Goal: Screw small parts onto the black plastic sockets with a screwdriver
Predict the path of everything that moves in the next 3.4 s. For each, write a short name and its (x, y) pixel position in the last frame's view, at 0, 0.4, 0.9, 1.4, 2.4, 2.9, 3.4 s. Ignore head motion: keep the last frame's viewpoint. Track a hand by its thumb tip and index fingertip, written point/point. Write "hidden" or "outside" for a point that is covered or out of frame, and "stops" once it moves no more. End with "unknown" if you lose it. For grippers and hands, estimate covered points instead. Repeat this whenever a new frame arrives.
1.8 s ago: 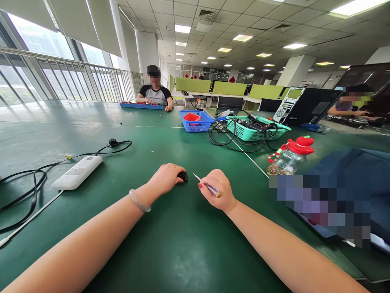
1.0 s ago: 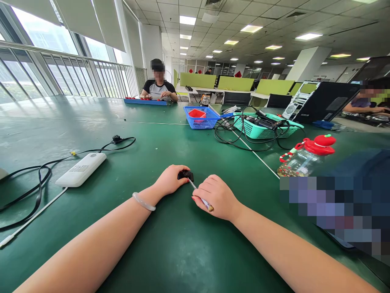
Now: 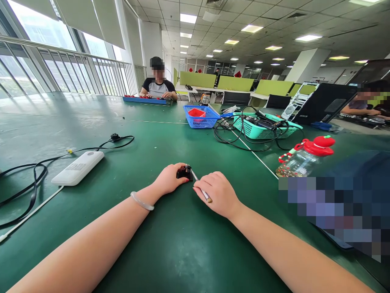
small screwdriver with clear handle: (202, 189) (212, 176) (210, 179) (205, 186) (214, 173) (206, 170) (201, 170)
black plastic socket: (184, 173) (185, 176) (186, 176) (185, 176) (180, 166) (186, 175) (171, 165)
left hand: (187, 179)/(189, 167) (186, 181)/(190, 167) (187, 184)/(191, 171) (188, 183)/(190, 170) (181, 169)/(184, 159) (183, 177)/(188, 168) (173, 170)/(173, 163)
right hand: (196, 186)/(197, 189) (206, 170)/(205, 179) (203, 174)/(204, 184) (198, 183)/(198, 191) (209, 171)/(205, 173) (202, 171)/(201, 170) (199, 174)/(196, 171)

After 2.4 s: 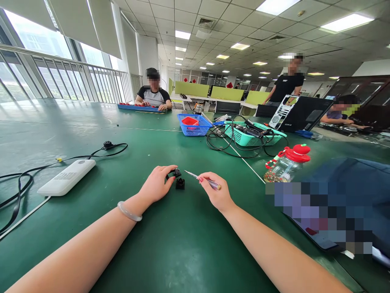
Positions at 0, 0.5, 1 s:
small screwdriver with clear handle: (205, 180) (198, 177) (193, 178)
black plastic socket: (172, 174) (178, 182) (164, 173)
left hand: (174, 177)/(177, 167) (176, 184)/(181, 175) (166, 177)/(167, 171)
right hand: (200, 178)/(196, 181) (194, 178)/(193, 177) (191, 181)/(189, 179)

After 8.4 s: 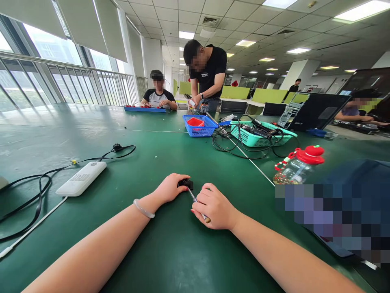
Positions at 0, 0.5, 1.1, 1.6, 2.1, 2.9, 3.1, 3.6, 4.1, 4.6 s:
small screwdriver with clear handle: (199, 206) (198, 206) (199, 202) (209, 187) (207, 186) (200, 195) (208, 190) (206, 187) (216, 179) (208, 182)
black plastic socket: (185, 185) (185, 185) (185, 184) (185, 184) (186, 183) (186, 183) (186, 184) (186, 182) (178, 178) (182, 180)
small black and metal insert: hidden hidden hidden (198, 177) (198, 177) (198, 177) (198, 177) (198, 177) (198, 177) (190, 177)
left hand: (187, 187)/(190, 177) (187, 186)/(190, 177) (186, 187)/(190, 176) (187, 188)/(189, 168) (186, 188)/(189, 175) (186, 188)/(189, 176) (186, 188)/(190, 176) (185, 184)/(190, 175) (175, 179)/(181, 175) (184, 183)/(183, 178)
right hand: (193, 208)/(198, 211) (193, 208)/(197, 210) (193, 203)/(197, 206) (203, 184)/(204, 190) (201, 183)/(201, 190) (196, 194)/(195, 200) (202, 188)/(200, 193) (202, 183)/(200, 188) (213, 174)/(211, 180) (204, 181)/(201, 183)

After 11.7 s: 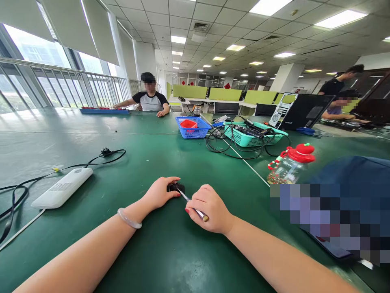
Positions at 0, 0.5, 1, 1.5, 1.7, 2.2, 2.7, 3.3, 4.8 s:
small screwdriver with clear handle: (194, 206) (193, 217) (190, 213) (203, 192) (202, 190) (202, 191) (193, 205) (200, 194) (205, 187)
right hand: (189, 208)/(189, 211) (185, 217)/(190, 219) (184, 212)/(188, 216) (196, 190)/(196, 196) (196, 185)/(196, 193) (196, 186)/(196, 197) (186, 202)/(186, 210) (194, 190)/(193, 200) (200, 185)/(198, 191)

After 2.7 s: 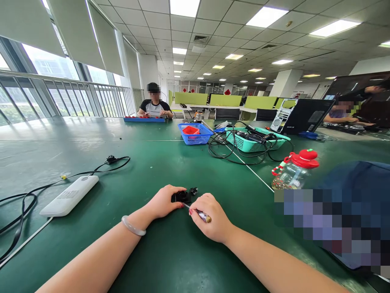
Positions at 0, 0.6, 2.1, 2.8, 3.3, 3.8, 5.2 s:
small screwdriver with clear handle: (199, 212) (205, 201) (209, 194) (216, 189) (213, 191) (213, 193) (211, 193)
black plastic socket: (180, 197) (181, 197) (178, 192) (166, 225) (33, 254) stops
left hand: (183, 204)/(187, 190) (184, 203)/(188, 190) (179, 194)/(182, 188) (163, 219)/(168, 217) unknown
right hand: (192, 209)/(192, 217) (199, 197)/(198, 207) (205, 192)/(203, 198) (214, 185)/(212, 192) (211, 187)/(209, 194) (211, 188)/(208, 195) (208, 189)/(207, 197)

